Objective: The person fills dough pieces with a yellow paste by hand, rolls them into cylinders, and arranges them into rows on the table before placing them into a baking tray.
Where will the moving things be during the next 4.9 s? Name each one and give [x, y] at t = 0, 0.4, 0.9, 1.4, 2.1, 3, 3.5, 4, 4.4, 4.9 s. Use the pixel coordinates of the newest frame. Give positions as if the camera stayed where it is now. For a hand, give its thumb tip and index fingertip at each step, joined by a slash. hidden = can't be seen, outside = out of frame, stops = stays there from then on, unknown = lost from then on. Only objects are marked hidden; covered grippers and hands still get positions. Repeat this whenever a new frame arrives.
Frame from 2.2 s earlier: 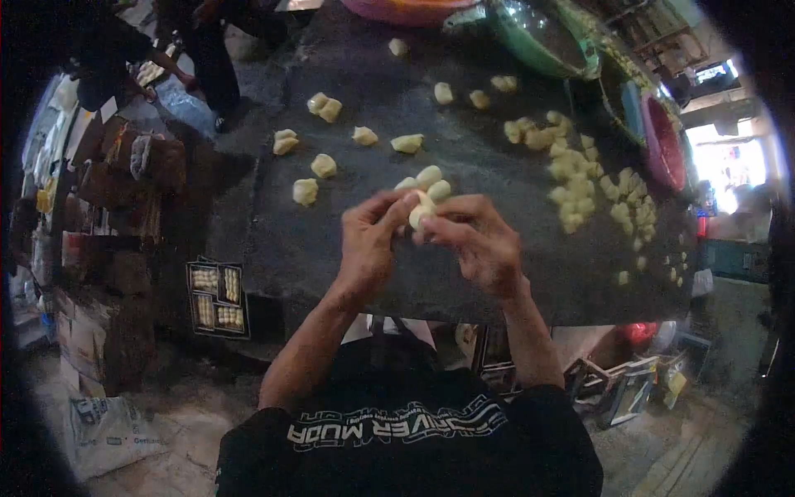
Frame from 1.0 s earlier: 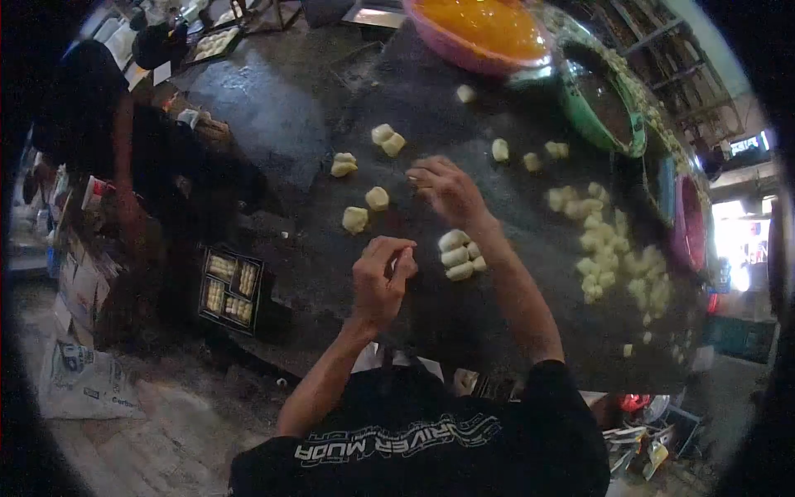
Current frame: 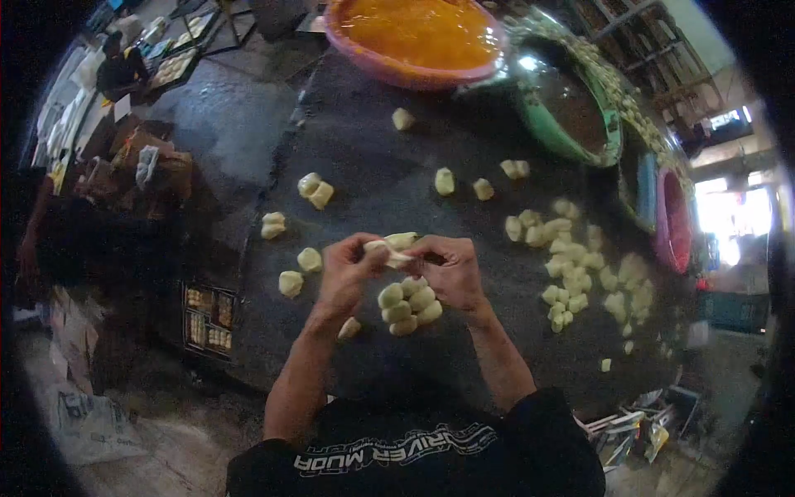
pale dough piece: [389, 253] [369, 201] [369, 211] stops
pale dough piece: [483, 189] [482, 189] [489, 300] [639, 195] [505, 290] [445, 286] [441, 275] [433, 267] stops
oblong dough piece: [401, 240] [401, 240] [401, 240] [401, 240] [401, 240] [401, 240] [401, 240] [389, 243] [429, 289] [464, 78]
left hand: [382, 248]/[386, 245] [383, 215]/[384, 205] [465, 313]/[475, 284] [553, 264]/[546, 255] [485, 301]/[485, 281] [441, 284]/[443, 270] [438, 274]/[440, 265] [373, 290]/[385, 278] [467, 313]/[475, 257] [435, 195]/[435, 188]
right hand: [407, 262]/[403, 253] [488, 200]/[486, 189] [491, 319]/[496, 310] [639, 202]/[635, 203] [502, 308]/[501, 297] [459, 301]/[460, 296] [444, 273]/[443, 265] [401, 253]/[399, 238] [467, 290]/[439, 282] [470, 47]/[453, 57]

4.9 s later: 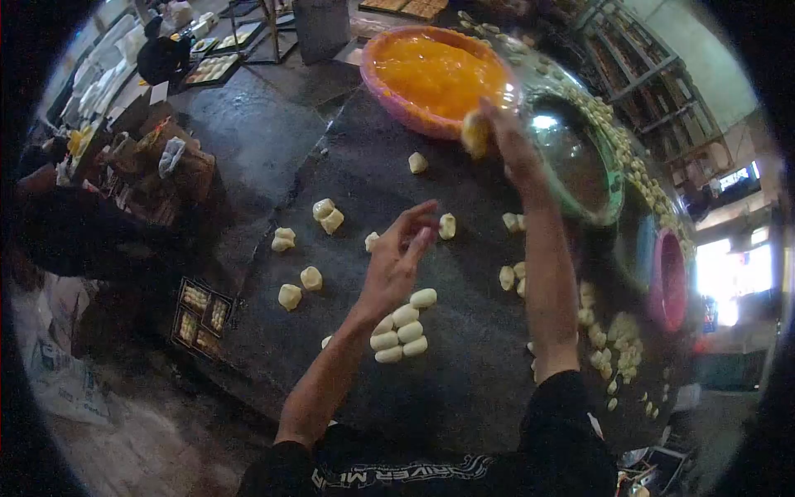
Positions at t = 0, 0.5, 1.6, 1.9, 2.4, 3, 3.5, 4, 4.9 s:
oblong dough piece: [476, 132] [473, 302] [433, 324] [429, 316] [428, 308] hidden hidden [436, 323] [436, 323]
pale dough piece: [447, 226] [447, 226] [447, 226] [447, 226] [447, 226] [450, 224] [500, 310] [562, 169] [423, 294]
left hand: [434, 234]/[435, 228] [459, 303]/[470, 291] [422, 326]/[435, 313] [428, 319]/[426, 308] [414, 316]/[407, 302] [428, 327]/[435, 303] [533, 337]/[550, 292] [497, 269]/[491, 258] [423, 301]/[432, 289]
right hand: [484, 103]/[468, 111] [491, 312]/[485, 303] [441, 345]/[435, 339] [422, 320]/[423, 308] [438, 311]/[428, 287] [445, 231]/[451, 218] [536, 310]/[522, 301] [568, 168]/[564, 158] [427, 345]/[428, 340]

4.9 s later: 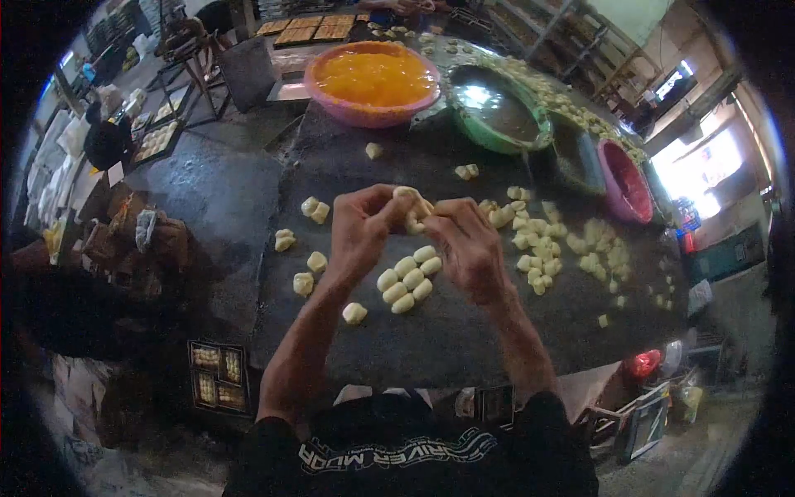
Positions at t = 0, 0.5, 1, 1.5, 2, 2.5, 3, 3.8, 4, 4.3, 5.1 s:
pale dough piece: [359, 219] [359, 219] [359, 219] [359, 219] [359, 219] [360, 218] [448, 218] [425, 211] stops
pale dough piece: [410, 205] [421, 236] [437, 257] [438, 276] [435, 283] stops
two-lobed dough piece: [467, 171] [467, 171] [467, 171] [467, 171] [467, 171] [467, 171] [467, 171] [485, 252] [451, 227] [374, 175] [433, 197]
pale dough piece: [476, 214] [476, 214] [476, 214] [476, 214] [476, 214] [453, 229] [489, 221] [454, 228] stops
filled dough roll: [386, 280] [386, 280] [386, 280] [391, 275] [397, 259] stops
filled dough roll: [394, 292] [395, 290] [396, 288] [397, 287] [394, 280] [392, 274] stops
filled dough roll: [402, 303] [402, 303] [403, 302] [404, 300] [400, 289] [393, 288] stops
left hand: [411, 199]/[414, 197] [414, 247]/[420, 225] [444, 258]/[441, 254] [411, 290]/[399, 262] [413, 288]/[412, 253] [362, 217]/[357, 209] [438, 210]/[443, 214] [424, 223]/[425, 207] [482, 235]/[479, 201] [399, 178]/[397, 172] [406, 198]/[416, 194]
right hand: [426, 233]/[424, 221] [439, 236]/[438, 232] [444, 255]/[439, 252] [454, 273]/[449, 246] [444, 264]/[445, 236] [454, 255]/[459, 221] [508, 221]/[502, 211] [486, 254]/[489, 245] [465, 235]/[463, 226] [402, 174]/[387, 183] [445, 205]/[441, 197]

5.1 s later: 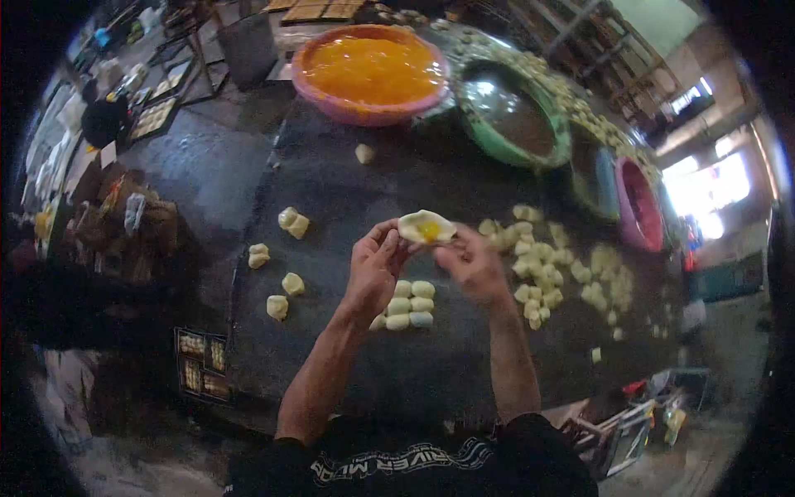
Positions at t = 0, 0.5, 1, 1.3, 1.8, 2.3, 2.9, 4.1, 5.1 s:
two-lobed dough piece: [426, 227] [424, 289] [432, 345] [436, 309] [459, 292] [447, 293] stops
pale dough piece: [449, 254] [449, 254] [449, 254] [449, 254] [449, 254] [441, 250] [503, 127] [384, 329] [454, 310]
left hand: [392, 228]/[406, 222] [425, 272]/[428, 259] [416, 357]/[424, 329] [428, 305]/[439, 293] [449, 290]/[454, 285] [428, 288]/[436, 271] [450, 224]/[438, 219] [396, 326]/[403, 306] [461, 320]/[459, 302]
right hand: [438, 243]/[435, 229] [432, 332]/[454, 312] [455, 337]/[447, 331] [454, 324]/[452, 313] [463, 297]/[462, 287] [450, 263]/[452, 243] [494, 119]/[501, 123] [388, 369]/[381, 360] [466, 314]/[465, 313]

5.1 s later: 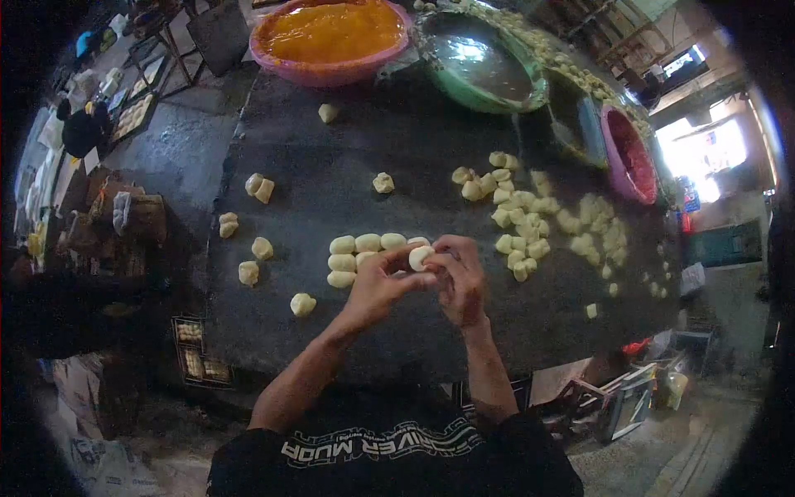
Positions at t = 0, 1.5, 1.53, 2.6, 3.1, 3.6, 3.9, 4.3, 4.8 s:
pale dough piece: [383, 183] [331, 233] [323, 214] [416, 189] [337, 231] [366, 257] [401, 232] [419, 224] [415, 230]
left hand: [427, 268]/[426, 250] [352, 229]/[361, 192] [343, 212]/[348, 181] [377, 199]/[397, 197] [312, 236]/[323, 214] [361, 295]/[360, 258] [391, 235]/[407, 228] [411, 223]/[418, 215] [370, 305]/[358, 229]
right hand: [432, 261]/[432, 261] [369, 225]/[346, 229] [352, 212]/[333, 214] [420, 211]/[423, 199] [337, 295]/[337, 285] [375, 266]/[372, 255] [410, 241]/[405, 230] [424, 226]/[422, 211] [409, 272]/[413, 225]

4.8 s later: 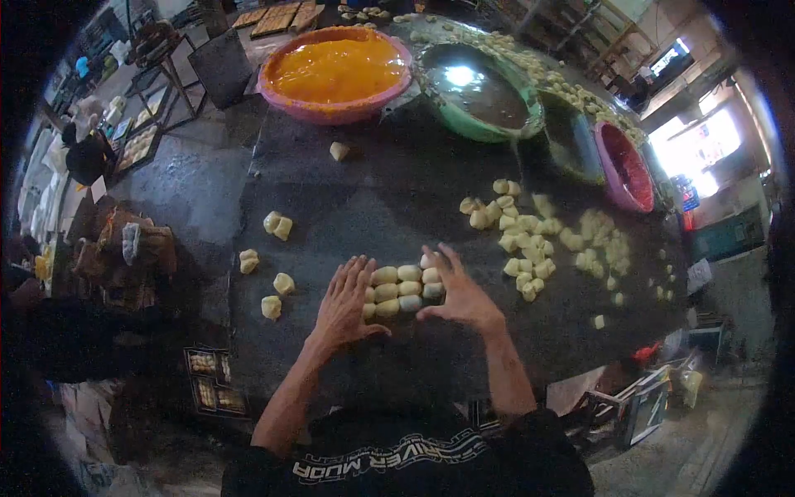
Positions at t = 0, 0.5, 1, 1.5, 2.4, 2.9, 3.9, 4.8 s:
filled dough roll: [388, 308] [390, 305] [395, 354] stops
pale dough piece: [429, 261] [428, 264] [430, 314] stops
pale dough piece: [409, 273] [410, 272] [410, 324] stops
oblong dough piece: [410, 288] [409, 288] [411, 338] stops
pale dough piece: [410, 303] [410, 302] [418, 349] stops
two-lobed dough piece: [431, 276] [427, 280] [432, 331] stops
pale dough piece: [432, 291] [429, 290] hidden hidden [433, 344] stops
filled dough roll: [385, 275] [390, 274] [389, 299] [388, 325] stops
filled dough roll: [369, 294] hidden hidden hidden [364, 340] stops
filled dough roll: [386, 292] [389, 290] [389, 315] [388, 341] stops
filled dough roll: [369, 311] [371, 333] [373, 355] stops
pale dough lump: [470, 205] [470, 205] [470, 205] [470, 205] [470, 205] [422, 257] [434, 226] [454, 221]
pale dough lump: [479, 219] [479, 219] [480, 219] [485, 216] [397, 212] [390, 213] stops
left hand: [391, 333]/[377, 263] [400, 319]/[385, 260] [411, 371]/[400, 319] [429, 249]/[427, 245] [403, 224]/[403, 211] [422, 251]/[424, 252] [464, 224]/[465, 194] [450, 221]/[452, 207]
right hand: [426, 300]/[427, 257] [424, 300]/[423, 266] [472, 237]/[487, 213] [500, 213]/[498, 197] [484, 218]/[486, 207] [431, 260]/[429, 248] [465, 218]/[445, 219] [472, 223]/[474, 209]

